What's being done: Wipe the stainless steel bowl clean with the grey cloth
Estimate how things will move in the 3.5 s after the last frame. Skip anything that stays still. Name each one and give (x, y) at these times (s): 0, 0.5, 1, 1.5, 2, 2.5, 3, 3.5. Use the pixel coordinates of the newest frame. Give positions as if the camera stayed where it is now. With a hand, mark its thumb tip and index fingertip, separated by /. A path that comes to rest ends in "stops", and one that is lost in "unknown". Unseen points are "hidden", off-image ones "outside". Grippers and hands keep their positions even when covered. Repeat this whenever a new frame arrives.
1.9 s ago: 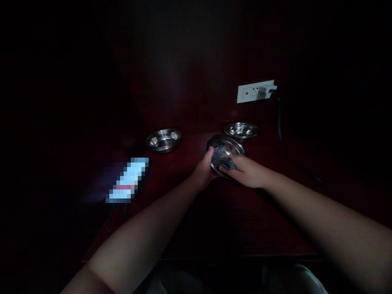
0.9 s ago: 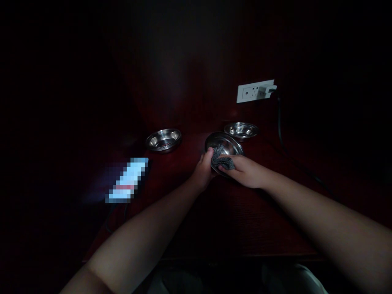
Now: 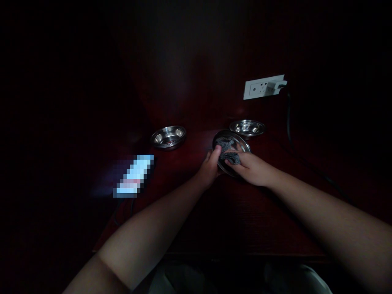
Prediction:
stainless steel bowl: (232, 153) (231, 153) (231, 153) (230, 153) (230, 153) (227, 153) (225, 151) (226, 146)
left hand: (219, 145)/(225, 146) (218, 146)/(225, 147) (218, 147)/(225, 147) (217, 145)/(226, 146) (218, 145)/(227, 146) (212, 144)/(226, 146) (204, 141)/(222, 141) (218, 147)/(220, 142)

